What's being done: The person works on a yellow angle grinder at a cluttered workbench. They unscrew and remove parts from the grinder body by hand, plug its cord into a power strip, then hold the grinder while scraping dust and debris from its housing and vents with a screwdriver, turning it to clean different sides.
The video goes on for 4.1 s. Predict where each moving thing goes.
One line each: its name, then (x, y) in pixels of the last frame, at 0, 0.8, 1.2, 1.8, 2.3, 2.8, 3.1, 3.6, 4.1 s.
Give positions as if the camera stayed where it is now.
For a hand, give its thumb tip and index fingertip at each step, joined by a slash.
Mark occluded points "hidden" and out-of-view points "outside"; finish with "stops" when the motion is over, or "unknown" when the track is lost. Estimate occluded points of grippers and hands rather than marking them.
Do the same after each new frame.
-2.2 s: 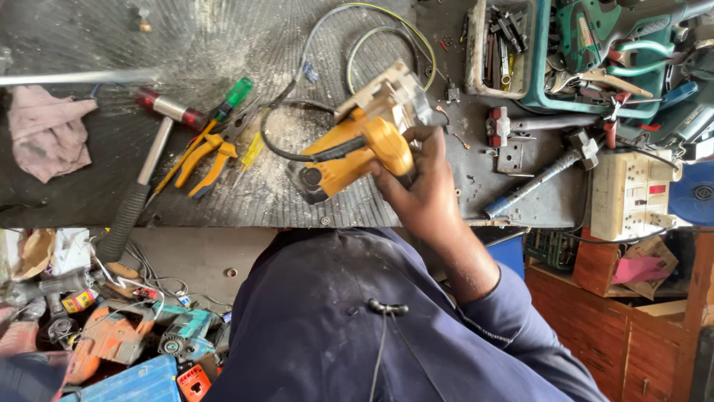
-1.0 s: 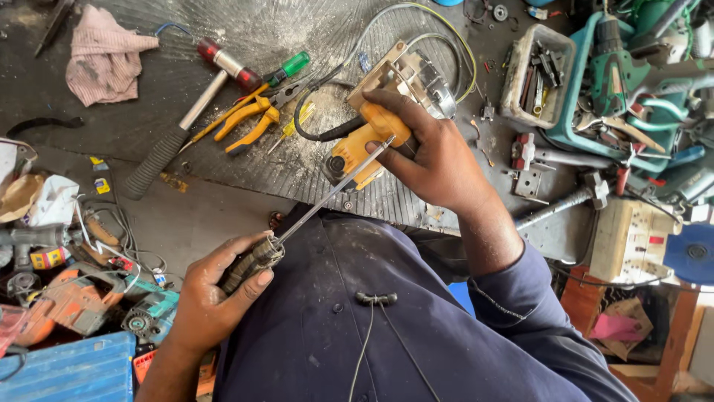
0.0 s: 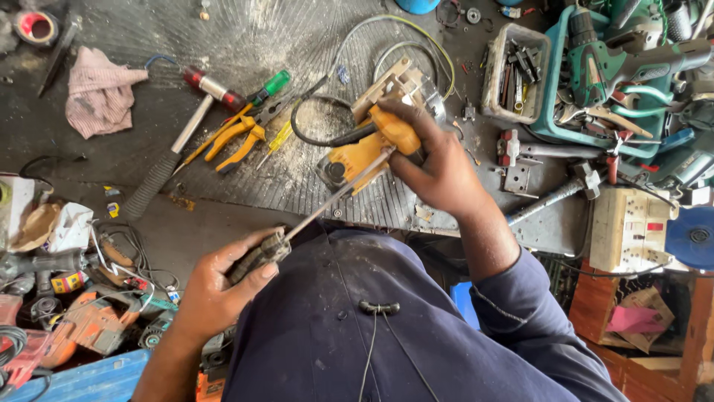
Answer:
long screwdriver with wrapped handle: (281, 242) (280, 248) (283, 256) (285, 256) (269, 248) (292, 253) (271, 237) (277, 239) (286, 250)
left hand: (271, 269)/(278, 237) (265, 280)/(249, 243) (223, 276)/(270, 252) (268, 292)/(268, 267) (222, 278)/(234, 250) (272, 271)/(287, 281) (270, 266)/(255, 246) (217, 258)/(254, 266) (272, 274)/(260, 241)

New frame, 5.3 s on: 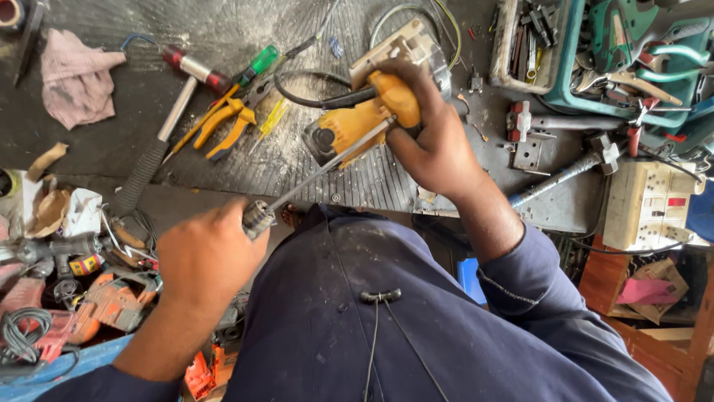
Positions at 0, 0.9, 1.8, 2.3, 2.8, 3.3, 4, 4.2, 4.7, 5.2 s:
yellow power cutter (grinder): (374, 100) (393, 156) (388, 154) (366, 157) (366, 148) (356, 152) (355, 166) (362, 162) stops
long screwdriver with wrapped handle: (266, 212) (178, 197) (121, 72) stops
grey and yellow power cord: (448, 17) (448, 17) (448, 17) (448, 17) (448, 17) (448, 17) (513, 77) (531, 102) (621, 172) (628, 240)
left hand: (267, 220)/(245, 206) (193, 218)/(176, 210) (386, 187)/(354, 112) (373, 175)/(347, 95) (285, 111)/(284, 97) (368, 118)/(362, 83) (371, 146)/(357, 112) (376, 137)/(361, 101) (503, 195)/(499, 188) (460, 224)/(457, 230)
right hand: (395, 128)/(391, 64) (407, 207)/(409, 173) (435, 195)/(440, 167) (421, 180)/(431, 162) (415, 203)/(441, 196) (443, 107)/(445, 94) (509, 96)/(512, 80) (643, 118)/(633, 117) (490, 220)/(490, 210) (458, 217)/(462, 191)

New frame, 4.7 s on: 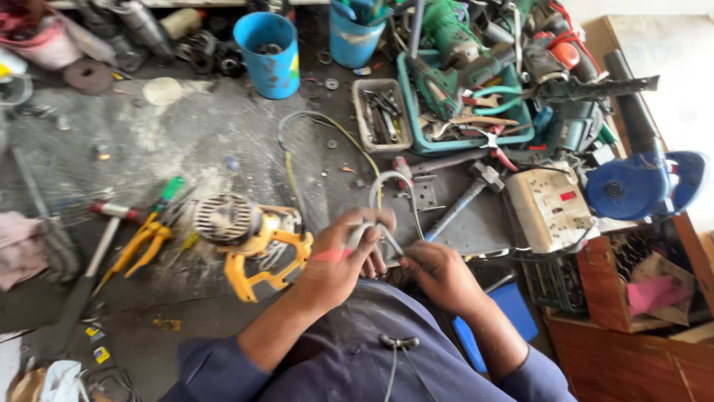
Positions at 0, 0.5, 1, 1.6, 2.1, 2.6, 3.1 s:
yellow power cutter (grinder): (245, 234) (245, 234) (245, 234) (254, 237) (263, 231) (237, 232) (210, 233)
grey and yellow power cord: (374, 179) (357, 201) (415, 206) (410, 217) (409, 219) (418, 229) (428, 222)
left hand: (375, 231)/(381, 227) (367, 270)/(371, 277) (218, 291)/(210, 281) (216, 296)/(233, 278) (226, 284)/(231, 288) unknown
right hand: (411, 260)/(408, 252) (339, 260)/(334, 237) (568, 183)/(575, 178) (546, 192)/(550, 187) (549, 196)/(551, 192) (539, 188)/(547, 185) (547, 185)/(553, 186)

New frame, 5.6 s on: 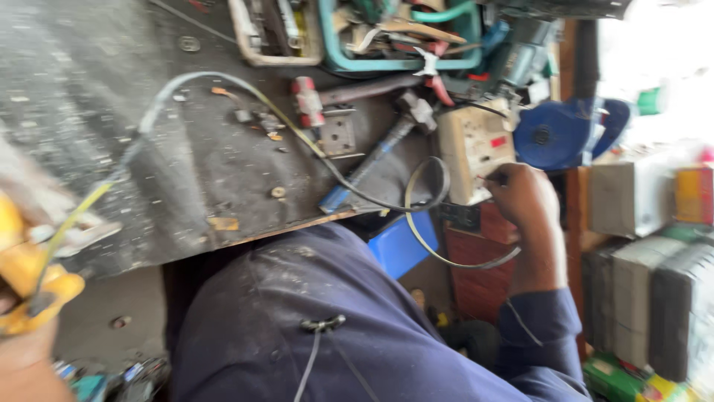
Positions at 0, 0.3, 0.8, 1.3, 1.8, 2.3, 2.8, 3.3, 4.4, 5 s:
yellow power cutter (grinder): (22, 257) outside outside (21, 206) (77, 228) (57, 248) (51, 256) (84, 237) (60, 234) (15, 250)
grey and yellow power cord: (346, 184) (354, 164) (351, 145) (352, 139) (374, 147) (378, 155) (384, 161) (384, 158) (327, 191) (327, 191)
left hand: outside outside outside outside outside/(44, 239) outside/(25, 217) outside/(75, 223) outside/(85, 214) outside/(49, 249) outside/(49, 206)
right hand: (489, 185)/(495, 179) (486, 175)/(496, 176) (480, 170)/(493, 168) (472, 166)/(484, 163) (473, 165)/(486, 164) (467, 172)/(485, 166) (468, 170)/(488, 161) (466, 174)/(495, 161) (208, 230)/(167, 165) outside

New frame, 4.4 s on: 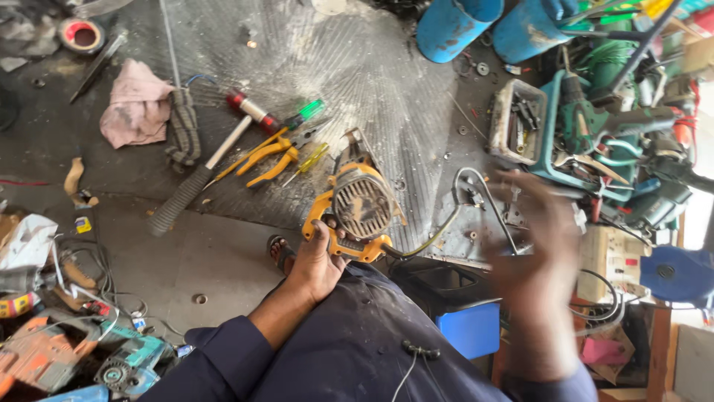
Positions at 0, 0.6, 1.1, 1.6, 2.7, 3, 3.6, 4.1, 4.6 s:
yellow power cutter (grinder): (359, 209) (332, 208) (339, 176) (334, 175) (306, 175) (319, 183) (376, 178) stops
grey and yellow power cord: (502, 229) (502, 229) (502, 229) (502, 229) (465, 251) (473, 250) (502, 247) (475, 192) (459, 296)
left hand: (315, 213)/(334, 215) (316, 212)/(339, 190) (293, 222)/(307, 204) (289, 218)/(297, 201) (295, 184)/(289, 168) (293, 200)/(285, 181) (349, 249)/(331, 234) (405, 232)/(404, 216) (366, 272)/(368, 256)
right hand: (480, 238)/(504, 194) (287, 219)/(305, 153) (257, 215)/(286, 160) (248, 210)/(272, 162) (595, 306)/(607, 305) (630, 327)/(631, 326) (455, 200)/(466, 190) (493, 205)/(506, 207) (506, 364)/(496, 363)

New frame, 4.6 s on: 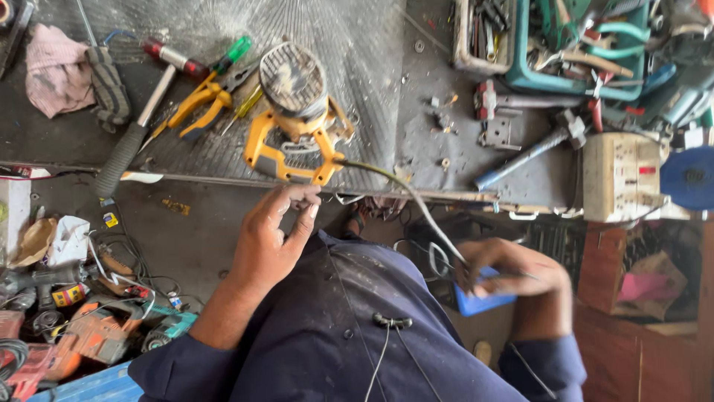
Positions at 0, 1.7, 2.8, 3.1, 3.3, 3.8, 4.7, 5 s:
grey and yellow power cord: (435, 229) (386, 175) stops
red-headed mallet with black grip: (144, 119) outside (515, 111) stops
blue-handled hammer: (532, 153) (531, 153) (521, 161) (507, 138) (517, 124) stops
square metal plate with holes: (498, 132) (498, 132) (441, 165) (417, 136) (416, 123) (412, 83) (416, 102) (416, 102)
left hand: (314, 208)/(313, 191) (294, 42)/outside (423, 167)/(438, 151) (407, 142)/(404, 120) (415, 116)/(421, 93) (460, 134)/(468, 121) (223, 133)/(191, 83) (229, 128)/(196, 95)
right hand: (484, 290)/(476, 291) (498, 186)/(502, 162) (485, 201)/(497, 168) (484, 152)/(496, 142) (548, 95)/(560, 87) (655, 63)/(663, 59) (652, 45)/(657, 51) (646, 15)/(662, 14)

